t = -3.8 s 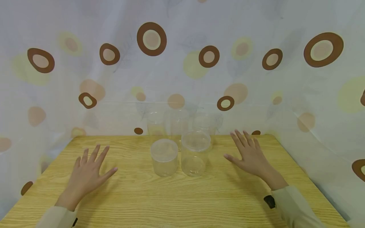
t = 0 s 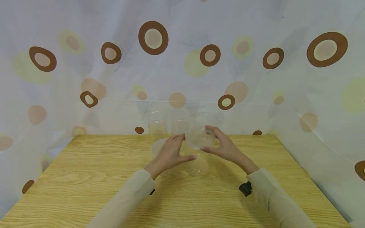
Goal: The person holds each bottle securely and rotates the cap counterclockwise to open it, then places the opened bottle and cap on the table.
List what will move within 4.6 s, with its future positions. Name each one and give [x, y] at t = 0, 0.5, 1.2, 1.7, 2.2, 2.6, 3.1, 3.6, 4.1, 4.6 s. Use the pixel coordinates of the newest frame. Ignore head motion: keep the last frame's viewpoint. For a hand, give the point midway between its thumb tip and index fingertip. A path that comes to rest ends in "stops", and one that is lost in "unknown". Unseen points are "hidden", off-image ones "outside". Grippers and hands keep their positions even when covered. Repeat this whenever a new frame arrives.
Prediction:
large clear plastic jar: [197, 157] [201, 152] [203, 151] [204, 152] [205, 153] [205, 154] stops
clear round plastic lid: [200, 138] [205, 132] [208, 129] [209, 130] [210, 132] [211, 133] [212, 134] [211, 134] stops
left hand: [195, 144] [201, 139] [205, 141] [207, 143] [207, 144] stops
right hand: [207, 136] [211, 131] [215, 129] [216, 130] stops

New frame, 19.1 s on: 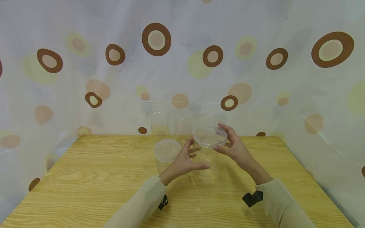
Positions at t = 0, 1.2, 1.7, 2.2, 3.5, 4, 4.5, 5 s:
large clear plastic jar: [207, 160] [208, 161] [206, 150] [201, 129] [135, 123] [122, 133] [121, 141] [119, 145]
clear round plastic lid: [210, 135] [218, 128] [238, 119] [251, 120] [244, 145] [244, 152] [246, 154] [247, 157]
left hand: [208, 149] [208, 149] [204, 139] [196, 126] [136, 123] [123, 132] [122, 139] [121, 141]
right hand: [219, 135] [225, 126] [242, 119] [252, 118] [244, 142] [243, 147] [241, 149] [240, 151]

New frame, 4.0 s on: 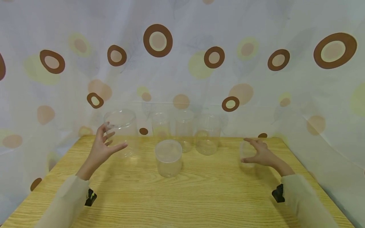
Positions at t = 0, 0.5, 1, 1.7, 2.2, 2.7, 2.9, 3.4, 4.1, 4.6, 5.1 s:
large clear plastic jar: [123, 134] [122, 142] [120, 146] [117, 145] stops
clear round plastic lid: [246, 153] [247, 155] [248, 157] [250, 159] stops
left hand: [125, 132] [124, 139] [122, 142] [120, 144] [117, 143] [111, 137] [111, 133] [117, 129] [145, 146] [155, 155] [163, 157]
right hand: [244, 148] [243, 149] [242, 152] [243, 155] [243, 155] [242, 149] [240, 146] [232, 140] [214, 143] [202, 148] [191, 150]

